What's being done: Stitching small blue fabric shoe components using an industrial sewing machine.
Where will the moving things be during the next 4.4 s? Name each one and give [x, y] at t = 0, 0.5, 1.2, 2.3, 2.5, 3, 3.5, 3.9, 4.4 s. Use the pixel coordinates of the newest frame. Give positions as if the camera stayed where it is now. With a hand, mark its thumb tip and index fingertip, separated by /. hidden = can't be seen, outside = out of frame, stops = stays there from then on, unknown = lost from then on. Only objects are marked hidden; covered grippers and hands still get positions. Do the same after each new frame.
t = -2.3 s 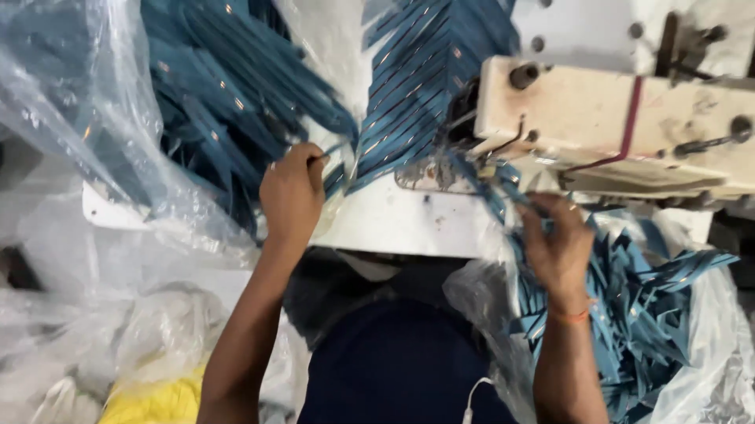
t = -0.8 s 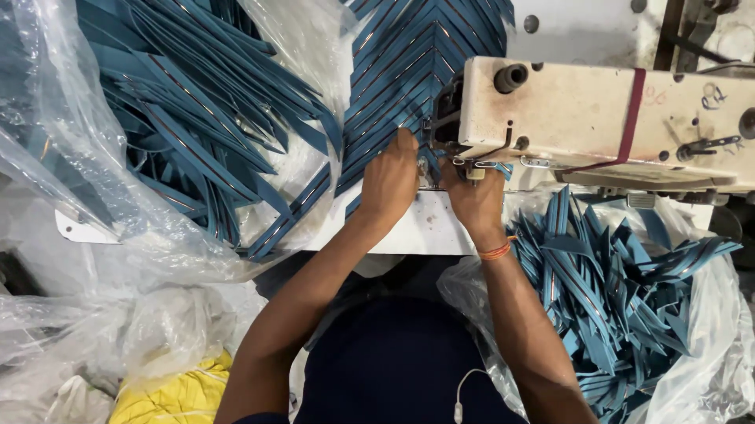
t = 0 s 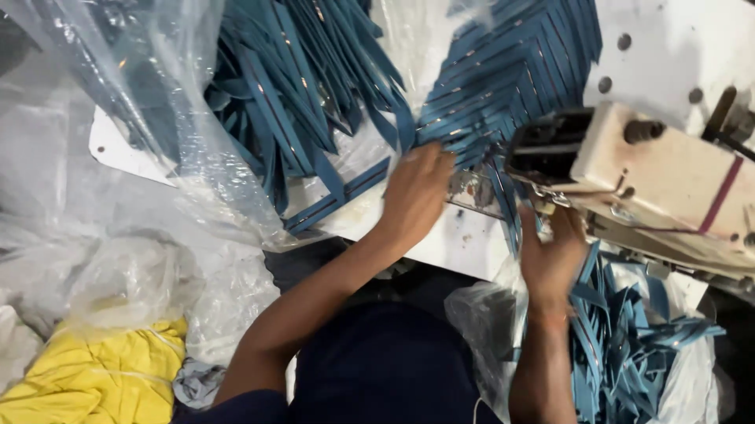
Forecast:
chain of stitched blue fabric strips: [513, 77] [513, 77] [513, 77] [513, 77] [513, 77] [518, 93] [526, 83] [537, 94] [537, 94]
blue fabric strip: [454, 155] [437, 175] hidden hidden hidden hidden hidden hidden hidden
blue fabric strip: [339, 197] [351, 170] [385, 194] [399, 199] [400, 199] [408, 195] [415, 189] [461, 176] [461, 176]
blue fabric strip: hidden [588, 285] [499, 228] [489, 188] [485, 184] [486, 176] [526, 223] [519, 221] [519, 221]
left hand: [439, 174]/[443, 157] [375, 178]/[361, 166] [460, 182]/[460, 168] [467, 171]/[464, 166] [466, 169]/[463, 167] [466, 170]/[463, 163] [469, 159]/[469, 154] [415, 149]/[432, 131] [423, 151]/[439, 145]
right hand: [525, 207]/[547, 208] [597, 296]/[604, 281] [502, 236]/[515, 214] [487, 182]/[491, 184] [486, 177]/[491, 183] [488, 172]/[490, 180] [490, 180]/[491, 179] [558, 226]/[568, 224] [591, 265]/[600, 259]

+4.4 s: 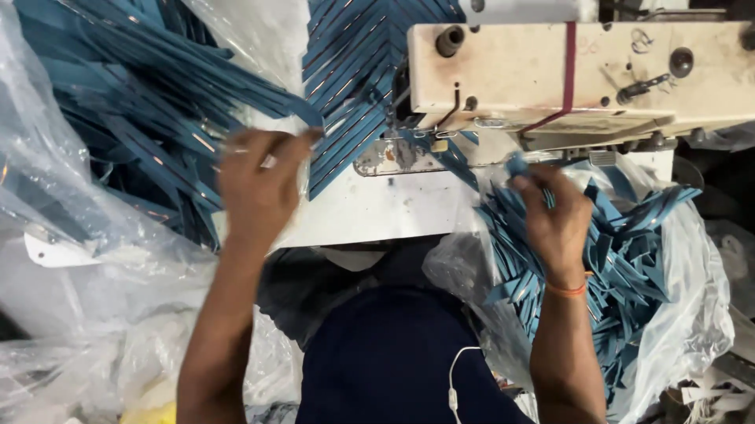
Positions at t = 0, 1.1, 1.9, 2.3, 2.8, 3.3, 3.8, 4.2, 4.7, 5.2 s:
chain of stitched blue fabric strips: [360, 65] [360, 65] [378, 35] [372, 7] [369, 51] [369, 51] [369, 51] [369, 51] [369, 51] [375, 47]
blue fabric strip: [277, 112] [328, 186] [338, 181] [351, 162] [348, 156] [348, 156] hidden hidden hidden hidden
blue fabric strip: [525, 174] [421, 152] hidden hidden [441, 163] [441, 163] [441, 163] hidden hidden hidden
blue fabric strip: hidden hidden hidden hidden hidden [309, 100] [342, 166] [318, 199] [325, 202] [325, 191]
blue fabric strip: hidden hidden hidden hidden hidden [545, 204] [535, 204] [418, 155] [418, 150] [457, 177]
left hand: [305, 148]/[314, 136] [377, 144]/[375, 140] [379, 143]/[382, 127] [385, 156]/[387, 142] [296, 169]/[284, 139] [318, 131]/[328, 101] [328, 148]/[355, 129] [382, 158]/[376, 140] [378, 147]/[372, 144] [375, 137]/[371, 133]
right hand: [519, 182]/[525, 173] [408, 148]/[414, 147] [412, 132]/[414, 128] [420, 150]/[429, 141] [534, 201]/[544, 191] [528, 217]/[545, 201] [529, 213]/[537, 212] [423, 168]/[432, 165] [405, 146]/[409, 144] [401, 137]/[402, 140]

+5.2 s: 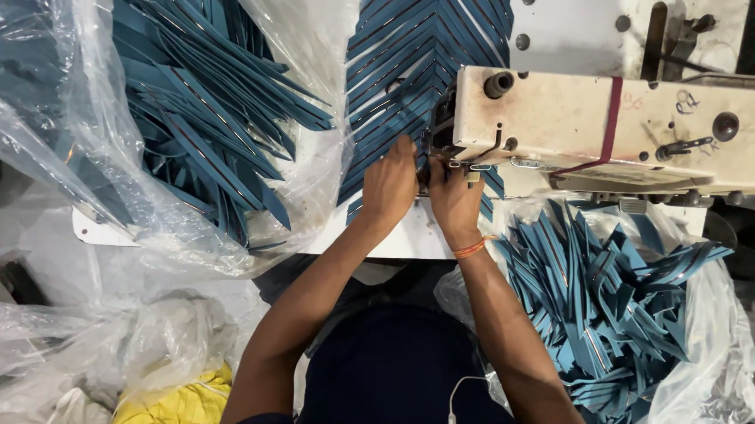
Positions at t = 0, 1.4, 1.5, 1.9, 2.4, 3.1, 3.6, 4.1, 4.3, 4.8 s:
chain of stitched blue fabric strips: [425, 73] [421, 63] [421, 63] [421, 63] [421, 63] [426, 71] [426, 61] [424, 55] stops
blue fabric strip: [356, 206] [373, 183] [373, 183] hidden hidden hidden hidden hidden hidden hidden
blue fabric strip: [486, 206] [465, 197] [465, 197] hidden hidden hidden hidden hidden hidden hidden
blue fabric strip: hidden [303, 127] [315, 110] [337, 202] [353, 212] [350, 201] [355, 194] [374, 185] [374, 185] hidden
blue fabric strip: hidden [556, 238] [563, 227] [457, 170] [449, 168] [486, 206] [491, 199] [473, 193] stops
blue fabric strip: hidden hidden hidden hidden hidden hidden hidden [303, 118] [305, 129] [319, 219]
blue fabric strip: hidden hidden hidden hidden hidden hidden hidden [563, 233] [567, 223] [524, 212]
left hand: [410, 158]/[406, 153] [303, 106]/[304, 95] [314, 117]/[318, 104] [396, 182]/[412, 156] [404, 174]/[411, 161] [403, 164]/[410, 153] [405, 155]/[412, 142] [305, 116]/[307, 105] [312, 119]/[313, 117] [389, 186]/[394, 167]
right hand: [436, 161]/[437, 163] [550, 238]/[561, 234] [565, 227]/[569, 230] [459, 189]/[462, 182] [438, 166]/[443, 163] [438, 156]/[443, 166] [444, 155]/[448, 157] [553, 234]/[564, 227] [576, 230]/[579, 227] [532, 218]/[532, 207]

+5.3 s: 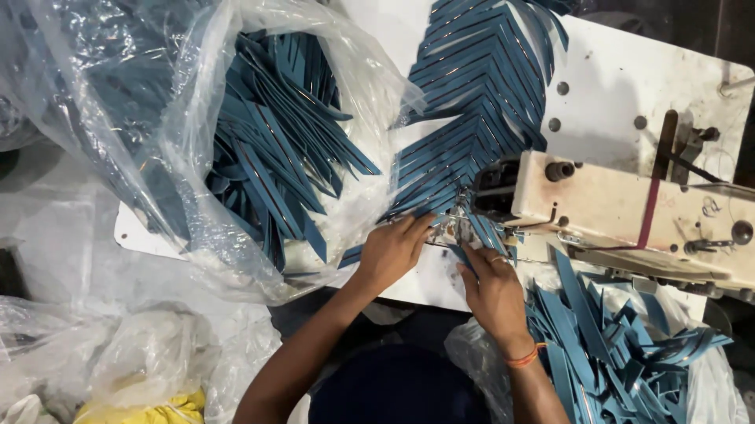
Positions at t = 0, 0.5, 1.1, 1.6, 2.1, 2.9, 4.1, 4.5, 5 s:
chain of stitched blue fabric strips: [478, 112] [478, 112] [478, 112] [478, 112] [466, 145] [470, 135] stops
blue fabric strip: [363, 251] [361, 250] [370, 258] [377, 255] [379, 254] [385, 248] [412, 237] [412, 237] hidden
blue fabric strip: [465, 257] [461, 246] [471, 246] [471, 239] [472, 233] hidden [500, 261] stops
left hand: [429, 235]/[431, 216] [429, 233]/[431, 214] [439, 228]/[439, 218] [440, 223]/[435, 220] [441, 217]/[436, 217] [444, 210]/[444, 202] [425, 277]/[425, 269] [425, 276]/[424, 268] [431, 281]/[427, 278]
right hand: [462, 267]/[465, 244] [465, 255]/[467, 248] [468, 243]/[474, 236] [467, 235]/[472, 232] [469, 229]/[477, 226] [474, 223]/[477, 220] [450, 272]/[452, 261] [451, 271]/[452, 260] [455, 279]/[456, 270]

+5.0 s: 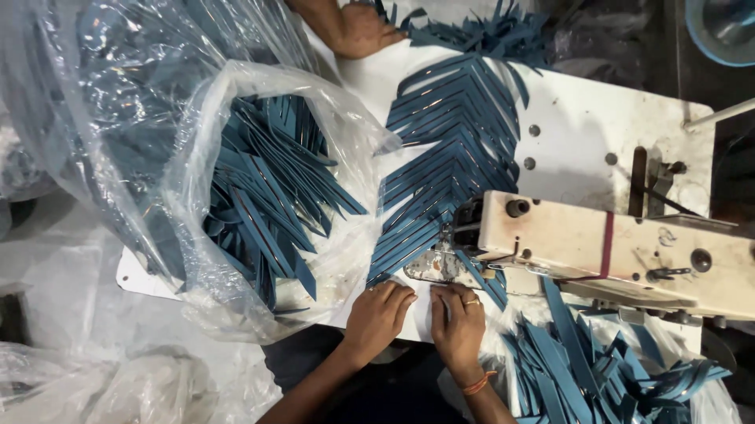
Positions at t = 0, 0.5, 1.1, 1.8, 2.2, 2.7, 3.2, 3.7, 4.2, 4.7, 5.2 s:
blue fabric strip: hidden hidden hidden hidden hidden hidden hidden hidden [302, 208] [353, 217] [406, 248]
blue fabric strip: hidden hidden hidden hidden hidden hidden hidden [558, 297] [538, 287] [503, 299] [456, 280]
left hand: [413, 300]/[410, 297] [417, 311]/[412, 306] [378, 307]/[376, 300] [420, 312]/[418, 293] [413, 301]/[424, 285] [410, 330]/[440, 329] [455, 367]/[465, 340] [396, 310]/[396, 298] [295, 210]/[302, 201] [364, 233]/[365, 225] [396, 253]/[405, 241]
right hand: [436, 298]/[437, 289] [440, 308]/[443, 299] [427, 300]/[428, 293] [445, 318]/[451, 303] [450, 338]/[439, 317] [415, 333]/[408, 347] [488, 344]/[482, 347] [559, 314]/[566, 311] [530, 301]/[545, 290] [519, 308]/[514, 293] [460, 288]/[463, 285]

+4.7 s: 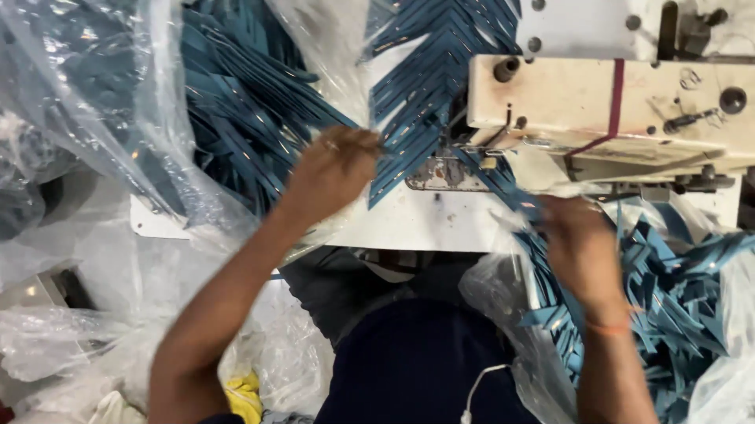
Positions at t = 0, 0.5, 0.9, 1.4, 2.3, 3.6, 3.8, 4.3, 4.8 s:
blue fabric strip: [354, 139] [419, 170] [412, 196] [408, 215] [397, 204] [409, 193] [395, 186] [396, 180] [393, 177]
blue fabric strip: [528, 206] [476, 195] [483, 199] [460, 220] [484, 204] [491, 192] [481, 180] [479, 179] [480, 170]
left hand: [369, 155]/[368, 146] [409, 177]/[417, 162] [420, 170]/[414, 167] [411, 186]/[414, 173] [410, 180]/[411, 169] [434, 206]/[432, 179] [430, 197]/[432, 169] [433, 182]/[438, 159] [434, 171]/[438, 149]
right hand: [546, 213]/[540, 197] [481, 202]/[483, 200] [478, 184]/[469, 194] [461, 200]/[451, 198] [480, 195]/[473, 191] [486, 209]/[486, 183] [480, 200]/[479, 175] [472, 186]/[476, 166] [467, 184]/[463, 161]

